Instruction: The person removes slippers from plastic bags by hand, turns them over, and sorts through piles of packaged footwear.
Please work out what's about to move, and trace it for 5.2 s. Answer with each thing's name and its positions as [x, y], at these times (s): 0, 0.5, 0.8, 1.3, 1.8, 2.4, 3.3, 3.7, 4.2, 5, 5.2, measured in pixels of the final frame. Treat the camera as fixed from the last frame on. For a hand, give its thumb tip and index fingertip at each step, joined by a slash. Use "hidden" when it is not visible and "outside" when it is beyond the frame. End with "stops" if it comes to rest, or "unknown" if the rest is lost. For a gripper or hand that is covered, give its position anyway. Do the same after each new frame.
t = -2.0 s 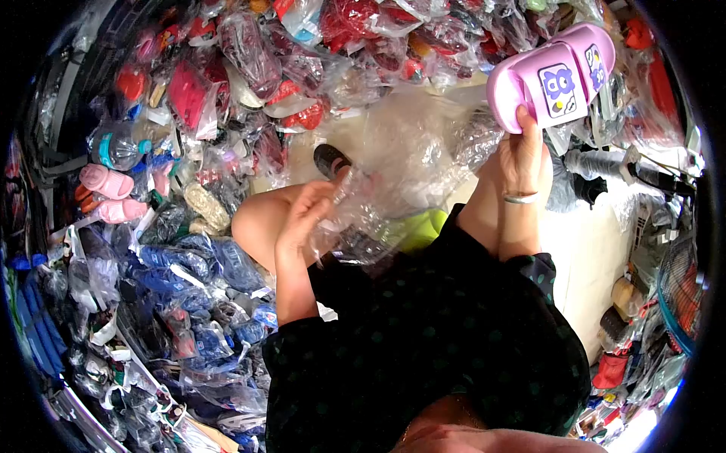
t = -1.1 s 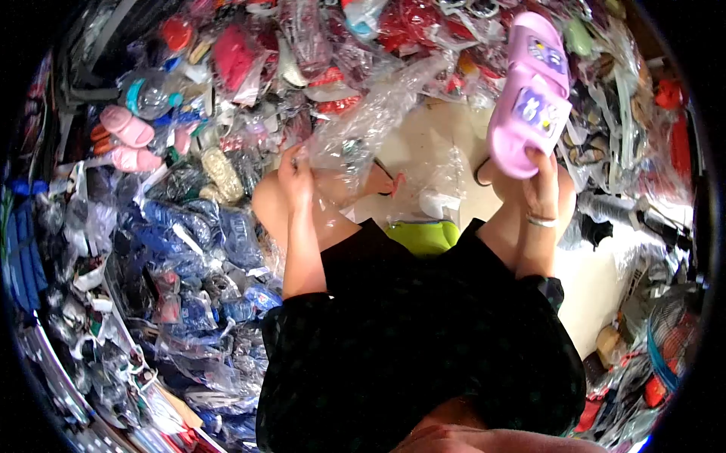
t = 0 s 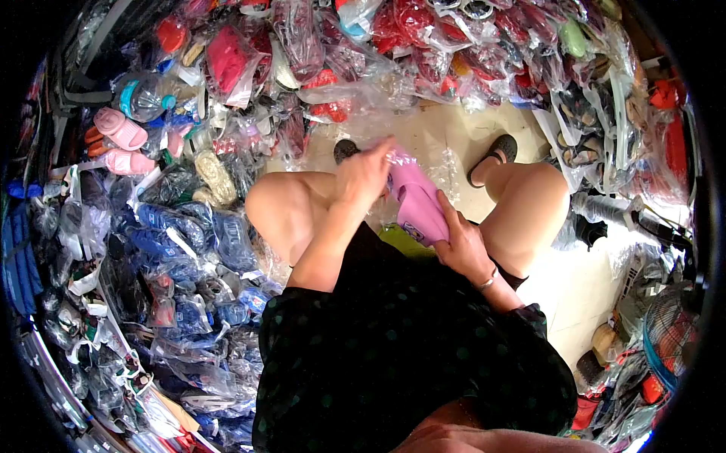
pair of light pink cartoon slippers: [415, 198] [406, 182] [408, 179] [407, 175] [401, 168] [410, 159] [404, 148] [415, 139] [417, 145] [405, 176] [409, 184]
clear plastic bag: [372, 130] [384, 98] [390, 100] [386, 98] [387, 119] [402, 126] [404, 136] [415, 143] [419, 150] [405, 176] [422, 193]
left hand: [388, 158]/[390, 143] [412, 221]/[383, 163] [371, 197]/[368, 171] [393, 194]/[391, 186] [400, 193]/[398, 184] [405, 190]/[405, 179] [440, 240]/[432, 198] [406, 211]/[403, 207] [430, 215]/[435, 210] [423, 273]/[442, 252] [430, 197]/[436, 172]
right hand: [443, 241]/[442, 192] [444, 228]/[444, 181] [451, 228]/[440, 183] [448, 225]/[443, 180] [431, 210]/[437, 174] [427, 201]/[441, 167] [437, 190]/[441, 170] [440, 182]/[448, 161] [441, 181]/[438, 165] [427, 200]/[434, 169] [422, 211]/[426, 178]

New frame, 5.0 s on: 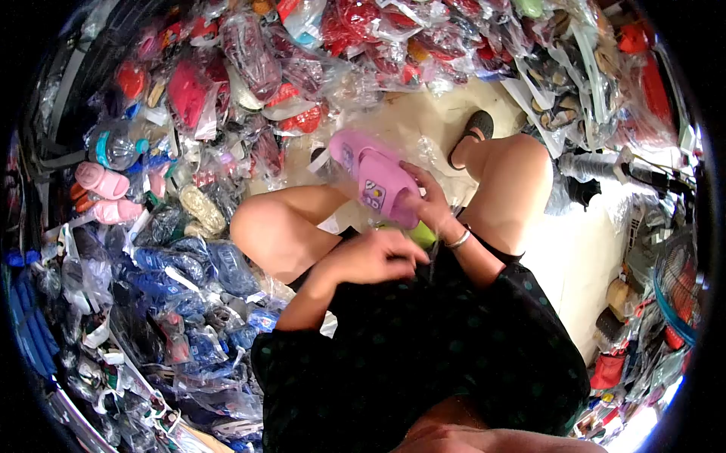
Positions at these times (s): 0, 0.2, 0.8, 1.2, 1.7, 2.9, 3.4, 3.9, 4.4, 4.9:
pair of light pink cartoon slippers: [377, 177] [379, 185] [352, 181] [230, 165] [338, 226] [321, 200] [314, 204] [390, 214] [396, 210] [382, 200]
clear plastic bag: [377, 177] [394, 191] [344, 181] [209, 181] [328, 237] [326, 211] [318, 216] [385, 223] [392, 223] [380, 211]
left hand: [408, 272]/[423, 247] [400, 196]/[400, 169] [298, 162]/[296, 159] [121, 237]/[125, 218] [290, 266]/[293, 264] [360, 243]/[362, 244] [350, 278]/[327, 288] [440, 299]/[430, 294] [365, 279]/[376, 286] [372, 256]/[356, 271]
right hand: [402, 197]/[405, 163] [398, 209]/[395, 176] [408, 198]/[398, 146] [300, 179]/[310, 166] [403, 240]/[412, 240] [371, 209]/[369, 168] [382, 214]/[382, 112] [517, 261]/[486, 209] [455, 197]/[459, 198] [438, 179]/[450, 165]

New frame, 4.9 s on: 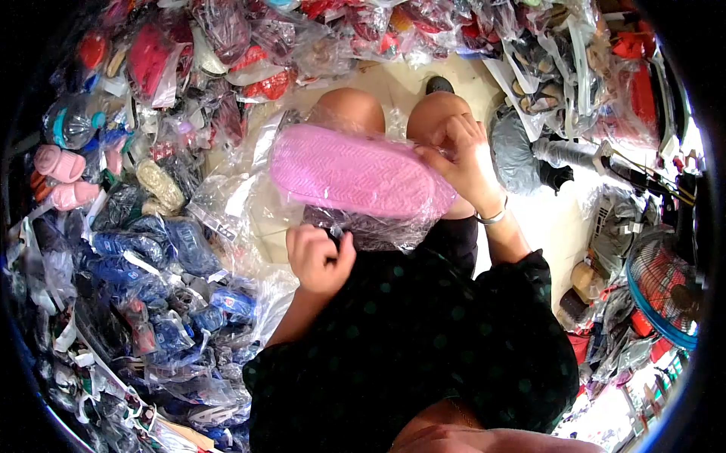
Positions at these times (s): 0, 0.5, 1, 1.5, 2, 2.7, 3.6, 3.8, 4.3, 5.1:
pair of light pink cartoon slippers: [361, 172] [365, 167] [338, 154] [315, 104] hidden hidden hidden hidden hidden hidden
clear plastic bag: [358, 185] [352, 171] [320, 160] [300, 108] hidden hidden hidden hidden hidden hidden
maroon slippers in clear wrap: [222, 27] [222, 27] [222, 27] [222, 27] [222, 27] [220, 7] [260, 19] stops
left hand: [348, 235]/[332, 252] [396, 207]/[413, 188] [392, 180]/[409, 136] [355, 70]/[354, 18] [328, 52]/[329, 34] [286, 63]/[288, 68] [336, 51]/[333, 38] [348, 39]/[349, 22] [351, 36]/[351, 20] [302, 37]/[291, 39]
right hand: [424, 152]/[437, 138] [447, 130]/[448, 120] [435, 154]/[420, 109] [421, 95]/[411, 81] unknown

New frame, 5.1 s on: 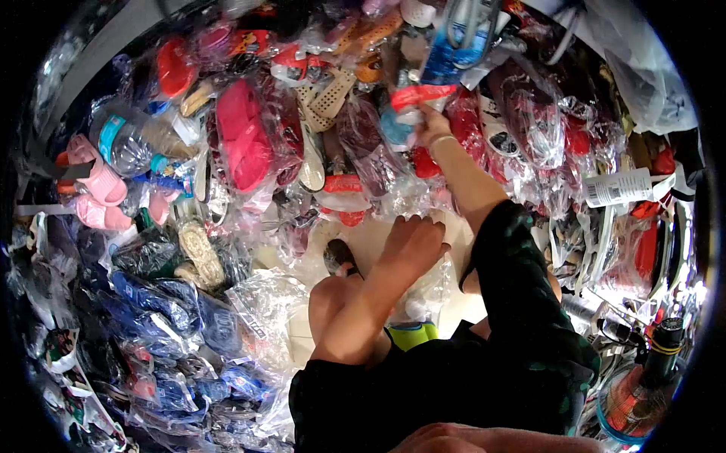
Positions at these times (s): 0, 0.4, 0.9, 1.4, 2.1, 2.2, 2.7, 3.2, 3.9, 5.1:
dark sandals in white bag with red band: [417, 82] [405, 81] [377, 155] [342, 162] [413, 88] [412, 88] [410, 69] [374, 117] [361, 124] [312, 109]
light blue slippers in clear wrap: [396, 125] [396, 125] [396, 125] [396, 125] hidden hidden hidden [406, 106] [394, 123] [345, 119]
left hand: [445, 246]/[432, 239] [442, 250]/[434, 233] [450, 253]/[443, 239] [454, 229]/[451, 209] [444, 225]/[441, 206] [444, 222]/[442, 204] [446, 224]/[443, 205] [441, 236]/[440, 213] [401, 180]/[390, 156] [357, 152]/[326, 129]
right hand: [412, 103]/[411, 107] [406, 91]/[401, 96] [409, 202]/[408, 194] [364, 196]/[363, 191] [397, 104]/[408, 111] [398, 107]/[417, 112] [404, 88]/[410, 85] [376, 158]/[396, 141] [379, 136]/[411, 104] [401, 136]/[402, 107]

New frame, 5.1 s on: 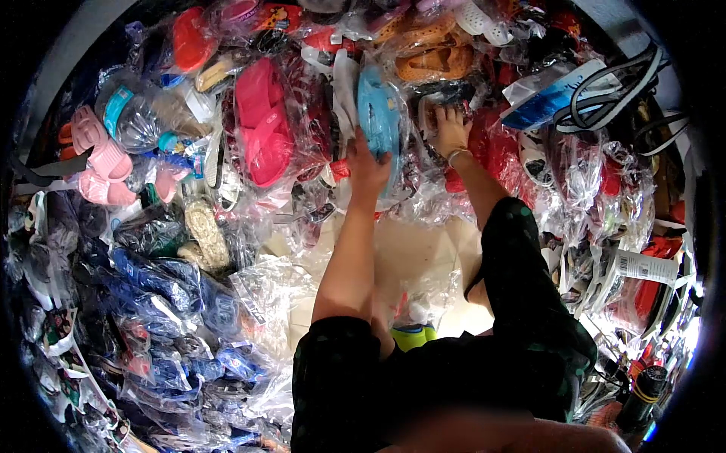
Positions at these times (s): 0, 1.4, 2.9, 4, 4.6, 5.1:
dark sandals in white bag with red band: [344, 102] [356, 109] [356, 111] [352, 145] stops
light blue slippers in clear wrap: [378, 116] [397, 128] [427, 141] [423, 145] stops
hot pink slippers in clear wrap: [264, 121] [264, 121] [264, 121] [265, 111] [464, 135] [481, 110]
dark red slippers in clear wrap: [445, 119] [488, 143] [468, 127] [455, 129] stops
left hand: [387, 155]/[356, 125] [408, 161]/[393, 134] [382, 150]/[371, 132] [288, 152]/[248, 132] [473, 191]/[466, 136] [365, 228]/[359, 208]
right hand: [433, 141]/[438, 110] [452, 196]/[453, 179] [440, 195]/[450, 173] [499, 282]/[500, 266] [507, 293]/[508, 279] [498, 286]/[495, 272]

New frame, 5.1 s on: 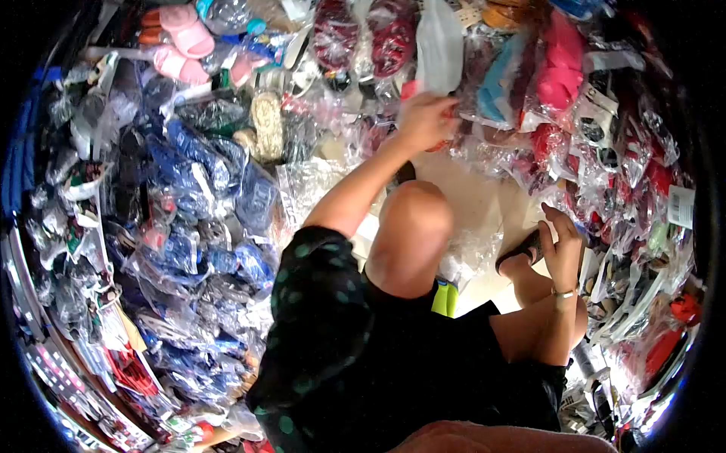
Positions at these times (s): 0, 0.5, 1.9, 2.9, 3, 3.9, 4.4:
empty clear bag with printed label: [312, 193] [314, 179] [317, 233] stops
black slippers in clear wrap: hidden hidden [311, 194] [355, 92] [404, 68] [521, 240] [500, 244]
pair of beige clogs: [267, 126] [267, 126] [267, 126] [267, 126] [267, 126] [263, 111] [240, 111]
left hand: [432, 128]/[432, 107] [303, 184]/[293, 157] [294, 200]/[307, 200] [338, 136]/[330, 106] [351, 127]/[350, 106] [261, 145]/[267, 142] [232, 143]/[241, 136]
right hand: [548, 227]/[548, 210] [523, 248]/[524, 239] [484, 271]/[489, 263] [373, 140]/[382, 112] [415, 129]/[422, 110] [520, 288]/[524, 275] [502, 289]/[508, 273]

